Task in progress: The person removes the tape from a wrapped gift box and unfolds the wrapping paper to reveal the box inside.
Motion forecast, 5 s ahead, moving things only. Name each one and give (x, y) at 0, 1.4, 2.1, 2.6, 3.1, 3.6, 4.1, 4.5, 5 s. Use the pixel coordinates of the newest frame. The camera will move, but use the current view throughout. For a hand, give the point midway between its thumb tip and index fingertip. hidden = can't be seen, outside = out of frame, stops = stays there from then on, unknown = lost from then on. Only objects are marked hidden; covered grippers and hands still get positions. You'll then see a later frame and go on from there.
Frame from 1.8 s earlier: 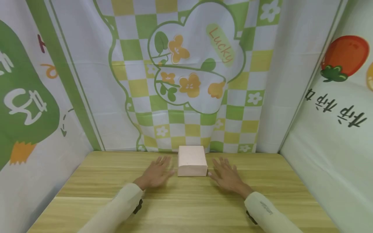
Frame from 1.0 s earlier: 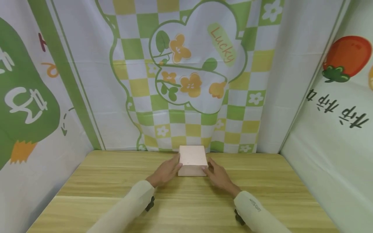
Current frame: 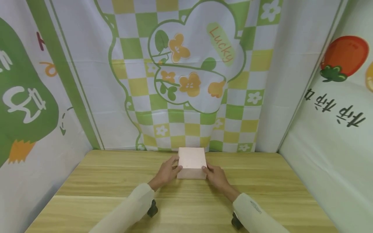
pink wrapped gift box: (192, 162) (194, 176) (194, 177) (194, 176) (194, 175) stops
left hand: (183, 162) (184, 176) (185, 177) (184, 168) (184, 167) (185, 165) (186, 162) (184, 156) (184, 159)
right hand: (207, 163) (209, 175) (210, 175) (209, 170) (208, 170) (210, 167) (213, 157) stops

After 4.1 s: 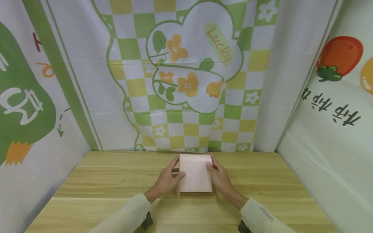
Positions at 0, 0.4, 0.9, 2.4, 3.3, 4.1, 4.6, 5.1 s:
left hand: (184, 162) (182, 156) (182, 159) (180, 163) (184, 174) (185, 177) (189, 178) (190, 179)
right hand: (212, 157) (213, 157) (211, 159) (210, 165) (210, 172) (207, 174) (207, 172) (207, 171)

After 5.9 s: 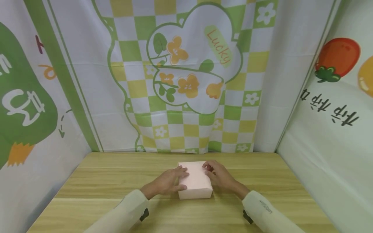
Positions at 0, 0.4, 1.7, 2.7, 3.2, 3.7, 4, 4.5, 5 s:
right hand: (207, 170) (208, 171) (215, 171) (210, 165) (206, 174) (209, 175) (210, 174) stops

